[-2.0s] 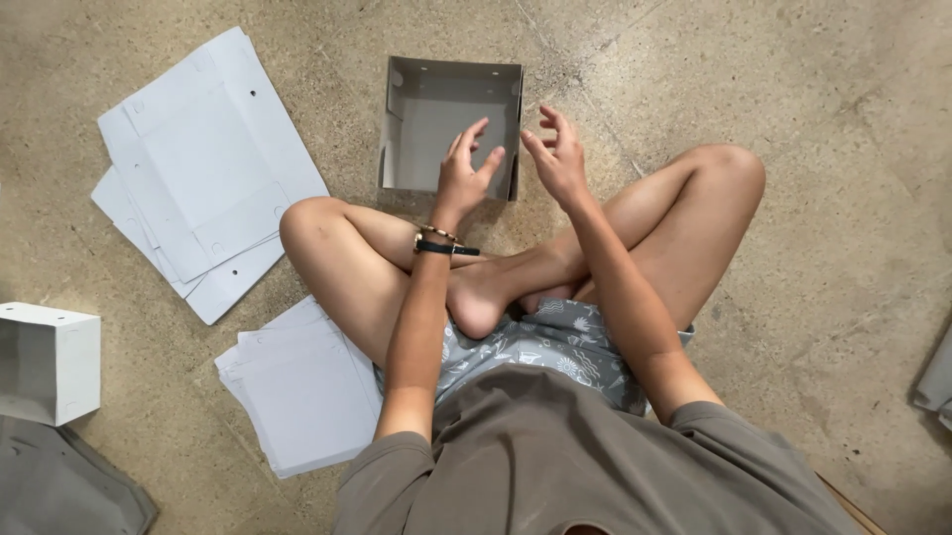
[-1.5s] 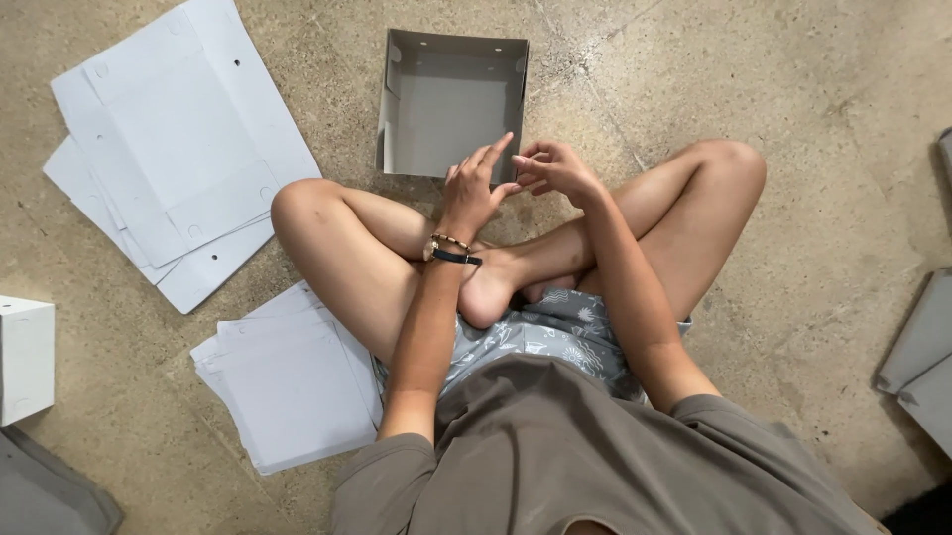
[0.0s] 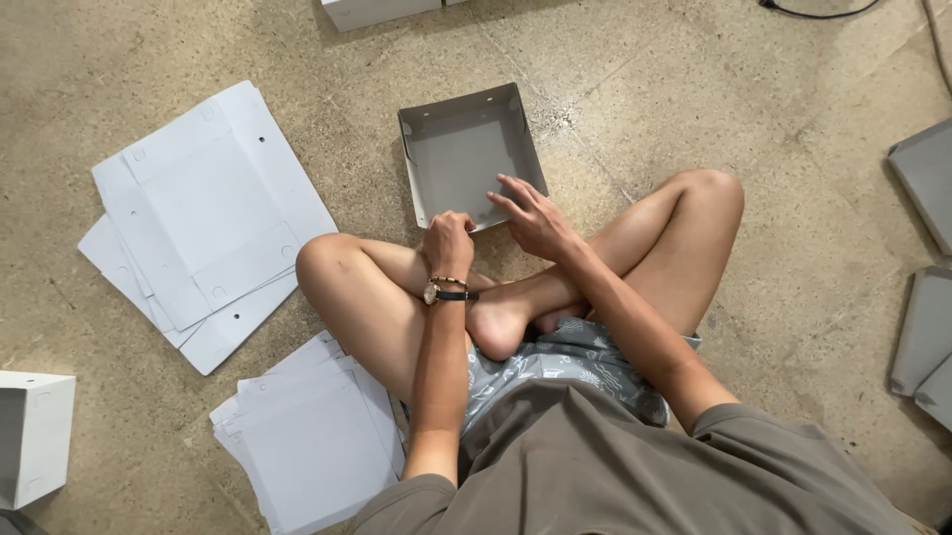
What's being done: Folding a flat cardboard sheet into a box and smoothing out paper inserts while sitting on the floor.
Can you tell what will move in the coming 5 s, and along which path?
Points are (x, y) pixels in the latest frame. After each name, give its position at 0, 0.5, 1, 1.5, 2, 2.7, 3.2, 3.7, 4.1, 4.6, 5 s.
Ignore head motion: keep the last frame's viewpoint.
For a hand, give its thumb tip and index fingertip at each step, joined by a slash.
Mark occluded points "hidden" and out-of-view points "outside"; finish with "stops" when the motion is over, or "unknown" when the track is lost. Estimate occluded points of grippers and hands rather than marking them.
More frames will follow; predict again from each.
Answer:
grey and white cardboard box: (472, 156) (473, 149) (472, 140) (475, 137) (475, 135) (477, 138) (476, 135) (477, 131) (481, 128) (478, 132) (460, 134)
left hand: (458, 230)/(473, 231) (454, 211)/(471, 212) (488, 203)/(484, 178) (492, 199)/(469, 167) (480, 203)/(449, 173) (491, 212)/(478, 175) (489, 209)/(472, 175) (495, 205)/(464, 161) (498, 192)/(473, 140) (528, 196)/(508, 193) (520, 182)/(514, 176)
right hand: (510, 220)/(489, 196) (500, 207)/(497, 199) (491, 207)/(489, 180) (484, 211)/(489, 177) (478, 202)/(496, 167) (479, 211)/(483, 178) (479, 210)/(483, 177) (511, 180)/(515, 146) (541, 151)/(544, 149) (545, 161)/(543, 179) (528, 164)/(527, 174)

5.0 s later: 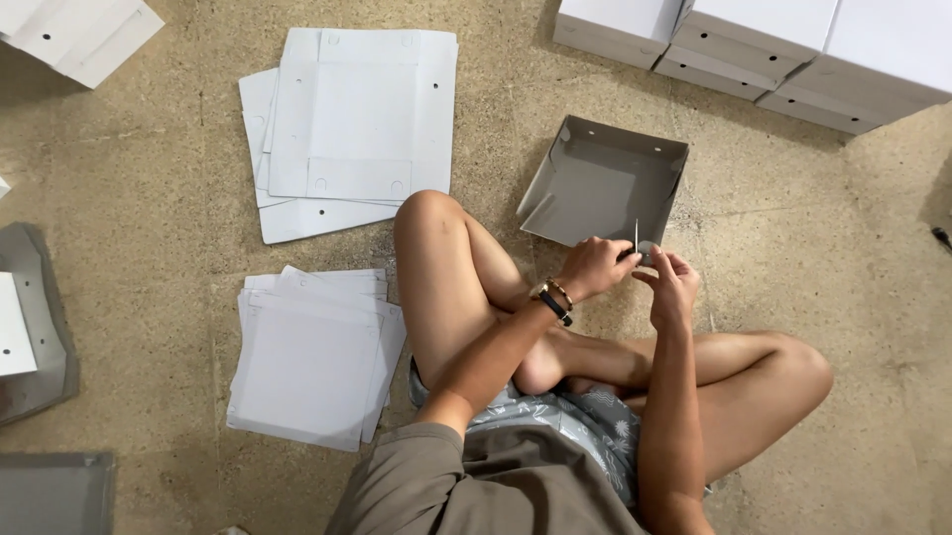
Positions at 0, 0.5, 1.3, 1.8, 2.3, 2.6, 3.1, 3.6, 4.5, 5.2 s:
grey and white cardboard box: (607, 186) (598, 184) (581, 188) (630, 208) (653, 196) (647, 193) (640, 183) (592, 201) (594, 222) (603, 221)
left hand: (640, 257)/(633, 248) (641, 256)/(636, 244) (643, 247)/(636, 232) (612, 229)/(622, 208) (597, 249)/(590, 231) (599, 246)/(590, 233) (587, 258)/(620, 215) (643, 244)/(642, 241) (643, 221)/(646, 209) (653, 231)/(653, 218)
right hand: (653, 246)/(645, 253) (642, 253)/(643, 257) (646, 250)/(639, 249) (680, 247)/(689, 256) (634, 243)/(667, 219) (603, 251)/(606, 245) (621, 267)/(618, 259) (638, 256)/(652, 256) (671, 239)/(676, 240) (686, 235)/(683, 232)

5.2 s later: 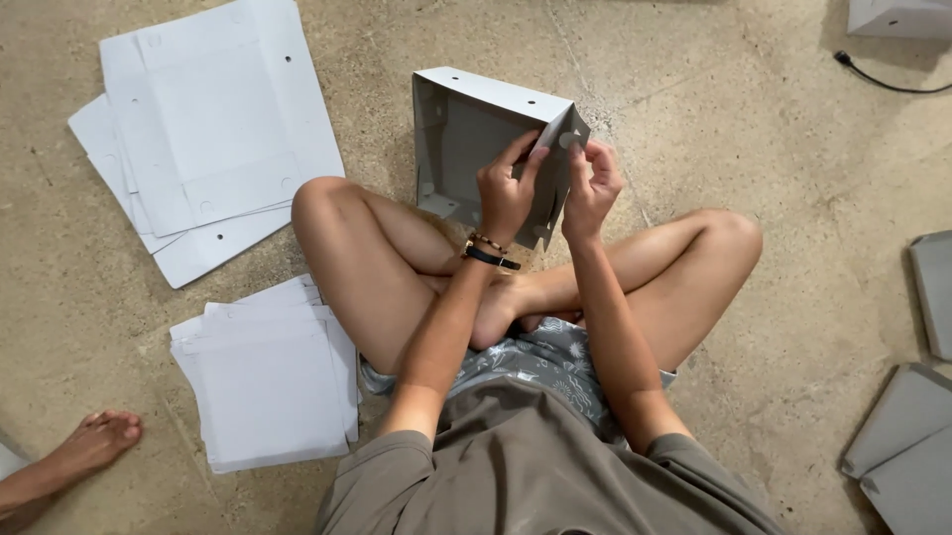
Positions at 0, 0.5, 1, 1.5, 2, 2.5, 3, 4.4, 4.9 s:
grey and white cardboard box: (491, 155) (493, 155) (495, 157) (490, 153) (494, 139) (478, 155) (496, 163) (618, 32) (618, 32)
left hand: (543, 149)/(539, 135) (557, 160)/(555, 132) (562, 169)/(568, 141) (554, 166)/(568, 132) (527, 196)/(528, 169) (543, 203)/(547, 183) (519, 187)/(527, 161) (240, 395)/(179, 415) (266, 435)/(206, 466)
right hand: (576, 143)/(574, 140) (567, 147)/(568, 147) (566, 148)/(568, 150) (573, 155)/(569, 135) (558, 175)/(563, 177) (551, 187)/(550, 193) (568, 209)/(572, 207) (549, 151)/(580, 134) (312, 378)/(302, 323)

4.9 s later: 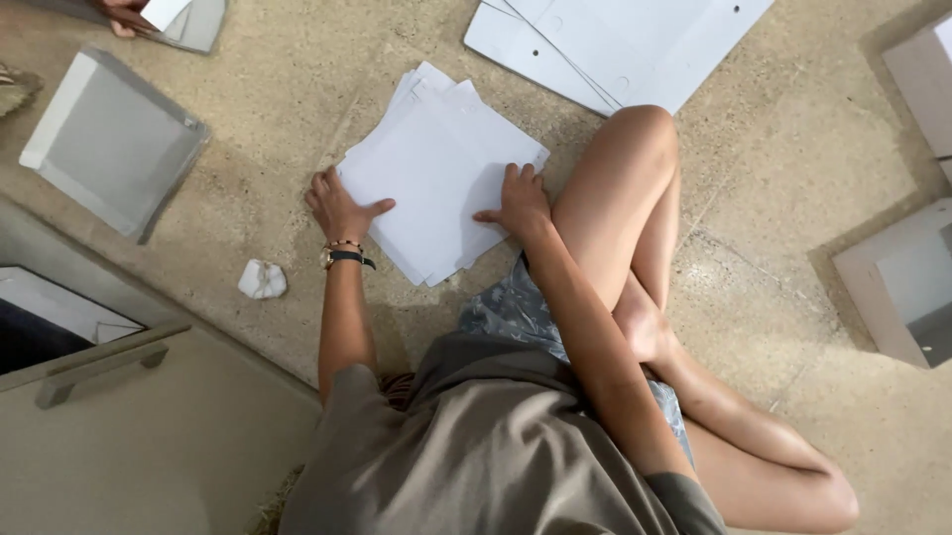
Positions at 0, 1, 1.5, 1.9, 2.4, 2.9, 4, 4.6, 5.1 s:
white square insert sheet: (436, 181) (513, 132) (826, 195) (838, 254) (824, 230) (814, 239) stops
left hand: (391, 205)/(334, 172) (394, 112)/(355, 75) (736, 189)/(740, 152) (824, 291)/(838, 260) (791, 262)/(813, 219) (788, 262)/(819, 218) (799, 259)/(812, 215) stops
right hand: (473, 215)/(512, 174) (624, 168)/(638, 160) (810, 286)/(808, 292) (810, 326)/(805, 331) (814, 277)/(849, 288) (903, 233)/(945, 245) (825, 264)/(859, 272) (904, 235)/(936, 244) (808, 281)/(836, 292)

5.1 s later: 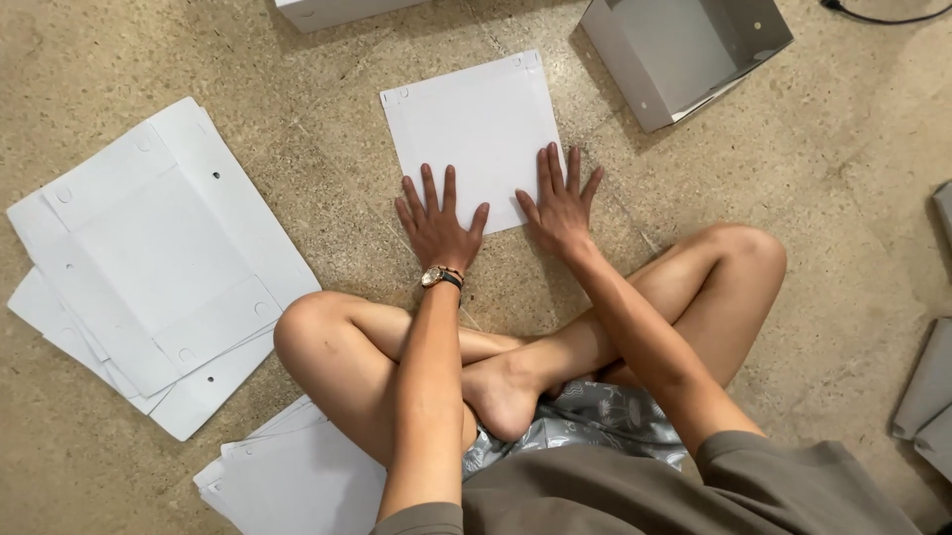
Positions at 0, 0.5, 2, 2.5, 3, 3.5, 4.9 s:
left hand: (488, 204)/(450, 169) (487, 200)/(449, 162) (489, 201)/(453, 166) (485, 206)/(448, 169) (469, 169)/(426, 142) (460, 155)/(415, 129) (465, 171)/(422, 147)
right hand: (515, 189)/(540, 152) (498, 82)/(526, 35) (499, 115)/(525, 71) (498, 169)/(521, 128) (507, 191)/(529, 148) stops

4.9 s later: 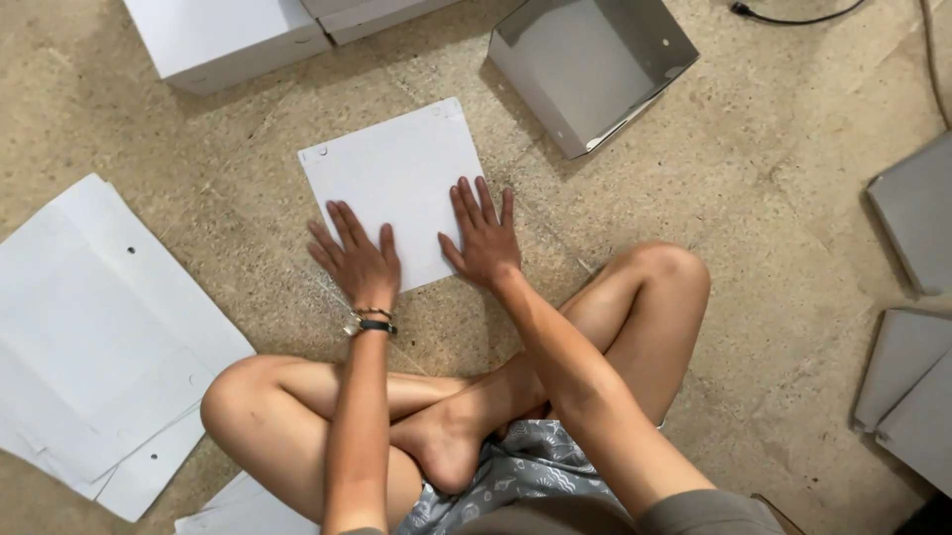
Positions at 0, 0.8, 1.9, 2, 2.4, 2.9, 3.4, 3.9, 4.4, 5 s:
left hand: (388, 225)/(341, 204) (409, 249)/(359, 225) (389, 258)/(345, 232) (386, 259)/(345, 231) (389, 260)/(349, 232) (383, 260)/(343, 233) (383, 262)/(338, 239) (375, 153)/(306, 122) (463, 198)/(459, 157) (365, 247)/(318, 231)
right hand: (436, 237)/(451, 189) (438, 236)/(453, 189) (418, 226)/(450, 186) (384, 269)/(378, 232) (367, 187)/(375, 140) (404, 232)/(388, 194) (439, 235)/(459, 190) (440, 227)/(460, 181) (437, 228)/(457, 181) (447, 225)/(463, 181)

